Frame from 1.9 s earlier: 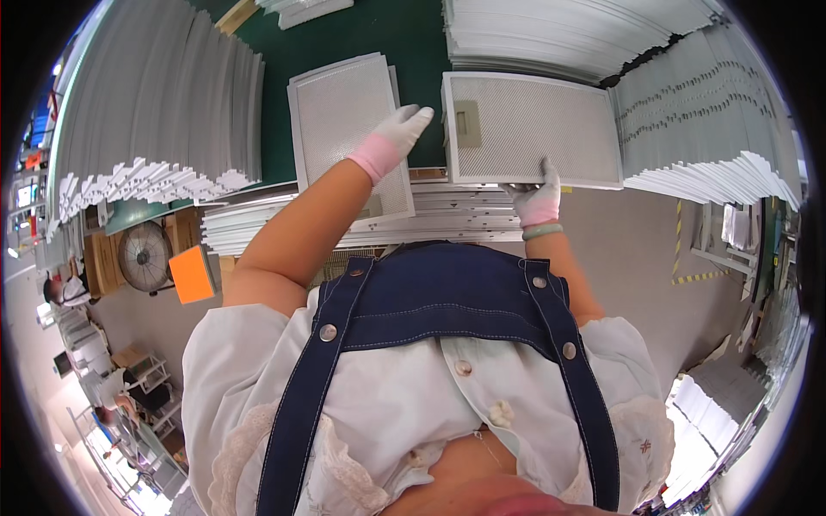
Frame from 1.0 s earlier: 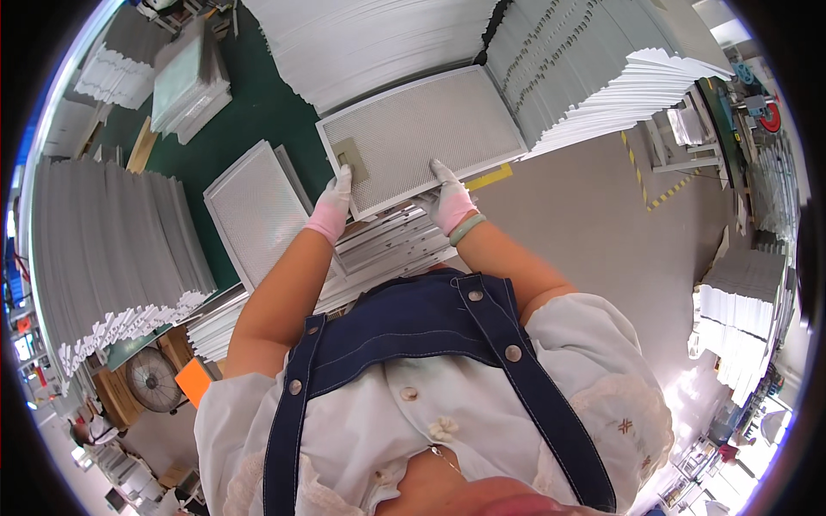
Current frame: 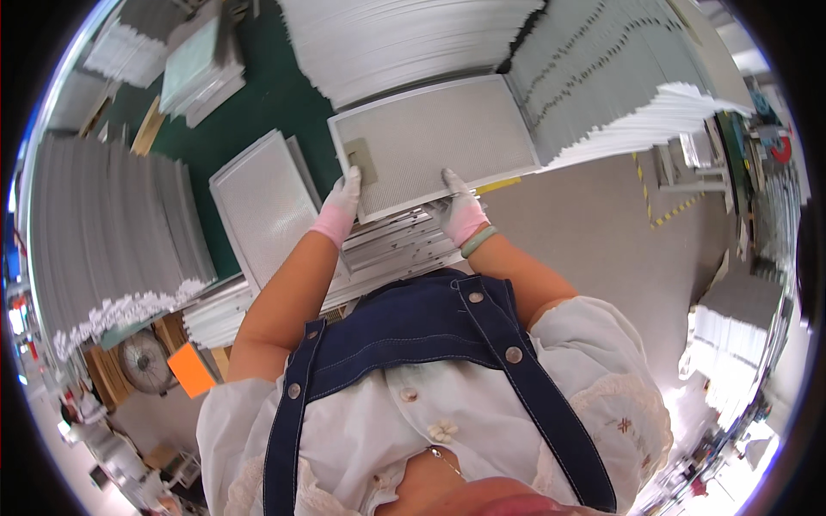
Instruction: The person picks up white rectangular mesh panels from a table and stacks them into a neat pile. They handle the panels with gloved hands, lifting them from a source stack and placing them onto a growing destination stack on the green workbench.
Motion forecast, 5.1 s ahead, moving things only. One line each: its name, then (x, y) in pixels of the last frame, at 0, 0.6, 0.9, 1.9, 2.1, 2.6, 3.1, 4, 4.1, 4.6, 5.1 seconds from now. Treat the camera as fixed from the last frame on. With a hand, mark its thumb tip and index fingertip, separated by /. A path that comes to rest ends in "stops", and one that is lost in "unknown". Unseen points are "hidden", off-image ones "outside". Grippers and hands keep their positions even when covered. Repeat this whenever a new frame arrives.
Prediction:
first bunch of white mesh panels: (436, 143) (416, 145) stops
second bunch of white mesh panels: (268, 210) (289, 214) (284, 218) (222, 198) (225, 194) (223, 198) (225, 205) (434, 155) (434, 147) (324, 169) (417, 125)
left hand: (357, 165)/(346, 176) (255, 257)/(251, 263) (280, 283)/(268, 275) (185, 250)/(171, 221) (192, 248)/(177, 218) (188, 265)/(171, 218) (190, 276)/(183, 235) (344, 186)/(334, 164) (346, 196)/(321, 170) (228, 289)/(195, 221) (328, 190)/(308, 153)
right hand: (452, 171)/(439, 172) (338, 240)/(342, 210) (315, 213)/(335, 202) (252, 202)/(244, 150) (253, 200)/(247, 143) (256, 203)/(250, 139) (280, 227)/(268, 172) (474, 205)/(452, 200) (471, 205)/(452, 197) (573, 141)/(533, 65) (522, 136)/(517, 102)

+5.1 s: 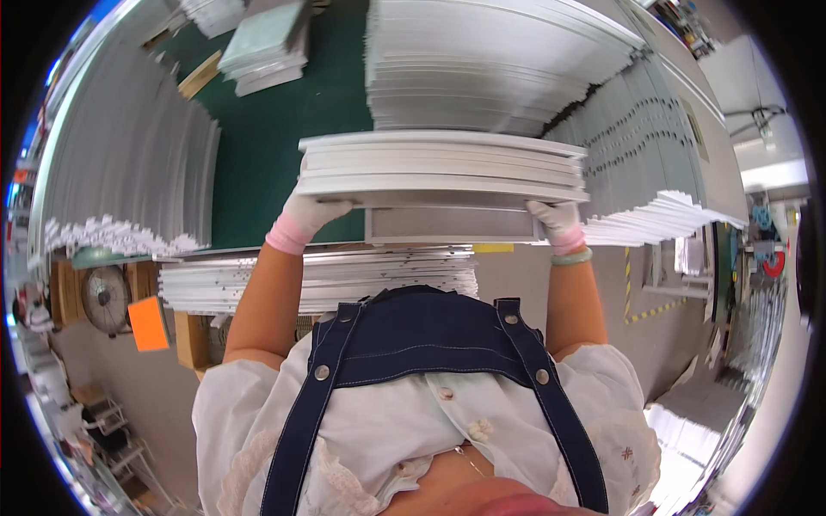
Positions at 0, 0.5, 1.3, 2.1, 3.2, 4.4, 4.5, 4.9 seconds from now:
second bunch of white mesh panels: (441, 170) (441, 181) (434, 184) (464, 187) (464, 174) (464, 174) (464, 174) hidden
left hand: (348, 202)/(342, 163) (343, 193)/(343, 173) (318, 195)/(321, 175) (355, 176)/(368, 172) (357, 168)/(351, 171) (192, 254)/(185, 244) (133, 285)/(113, 277) (22, 231)/(34, 220)
right hand: (528, 205)/(532, 174) (506, 209)/(512, 182) (529, 189)/(516, 186) (528, 250)/(519, 233) (521, 258)/(523, 252) (399, 267)/(398, 272) (293, 199)/(291, 210) (56, 139)/(89, 98)

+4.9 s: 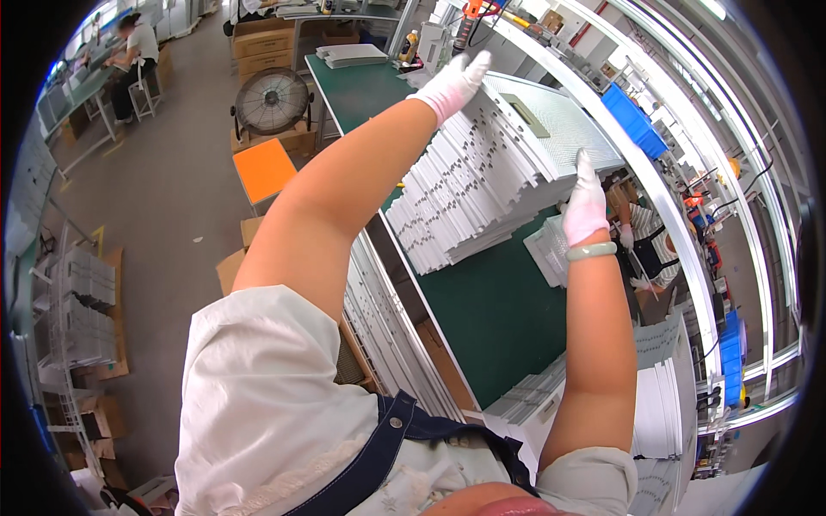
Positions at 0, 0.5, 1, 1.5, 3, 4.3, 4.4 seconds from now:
third bunch of white mesh panels: (542, 129) (543, 139) (534, 147) (533, 146) (532, 120) (542, 430) (544, 431)
left hand: (490, 58)/(464, 56) (491, 69)/(481, 93) (490, 95)/(486, 119) (469, 113)/(469, 122) (447, 50)/(454, 53) (552, 342)/(544, 344) (553, 349)/(543, 349)
right hand: (587, 150)/(582, 155) (596, 148)/(569, 143) (589, 162)/(567, 163) (583, 187)/(551, 183) (659, 182)/(628, 160) (592, 499)/(586, 479) (609, 491)/(595, 473)

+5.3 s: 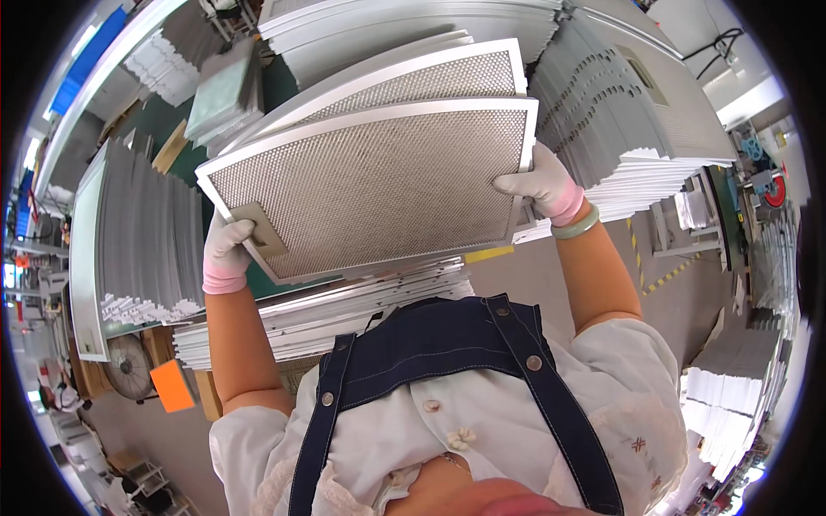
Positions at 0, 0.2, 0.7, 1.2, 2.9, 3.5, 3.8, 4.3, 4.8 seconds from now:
third bunch of white mesh panels: (377, 181) (378, 175) (383, 185) (383, 173) (393, 220) (432, 174) (430, 176) (417, 179) (406, 129)
left hand: (249, 225)/(253, 182) (247, 224)/(245, 174) (241, 245)/(240, 182) (210, 251)/(227, 185) (238, 261)/(267, 244) (272, 213)/(298, 200) (289, 203)/(310, 192) (292, 195)/(315, 200) (336, 269)/(305, 199)
right hand: (498, 183)/(487, 135) (498, 186)/(493, 129) (507, 201)/(523, 126) (493, 199)/(488, 147) (505, 236)/(482, 227) (536, 257)/(517, 221) (525, 256)/(510, 221) (518, 251)/(514, 235) (518, 247)/(528, 227)

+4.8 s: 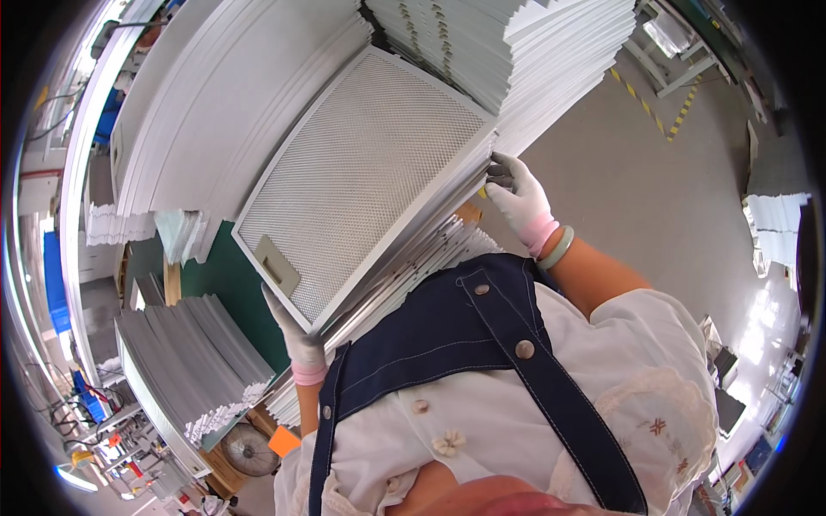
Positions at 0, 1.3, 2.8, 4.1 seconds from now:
fourth bunch of white mesh panels: (152, 397) (169, 413) (186, 409) (187, 410)
left hand: (315, 321)/(266, 272) (197, 458)/(202, 440) (212, 481)/(209, 454) (213, 485)/(207, 465)
right hand: (488, 188)/(491, 157) (219, 449)/(208, 424) (191, 439)/(193, 425) (122, 360)/(137, 350)

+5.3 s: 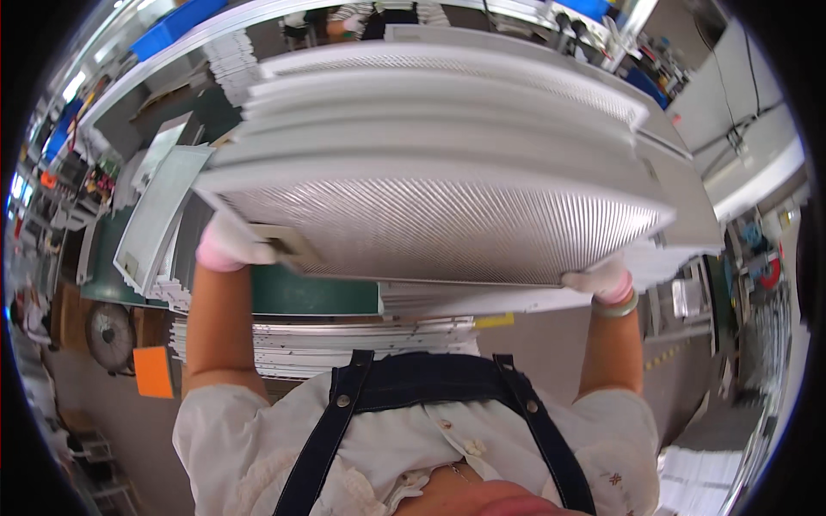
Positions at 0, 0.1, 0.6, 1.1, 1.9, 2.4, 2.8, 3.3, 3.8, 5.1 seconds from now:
fourth bunch of white mesh panels: (432, 187) (453, 183) (453, 196) (449, 192) (447, 189) (438, 193) (448, 187) (450, 188) (484, 240) (472, 208)
left hand: (270, 257)/(288, 182) (297, 253)/(319, 167) (280, 231)/(319, 151) (259, 212)/(292, 134) (287, 135)/(312, 94) (238, 206)/(284, 113) (283, 228)/(328, 148) (337, 233)/(336, 167) (249, 215)/(286, 203) (365, 157)/(389, 165)
right hand: (566, 280)/(566, 218) (559, 278)/(558, 223) (590, 273)/(597, 216) (599, 265)/(609, 212) (604, 261)/(606, 210) (596, 264)/(595, 212) (593, 267)/(590, 214) (588, 261)/(580, 208) (621, 206)/(572, 199) (566, 288)/(554, 289)

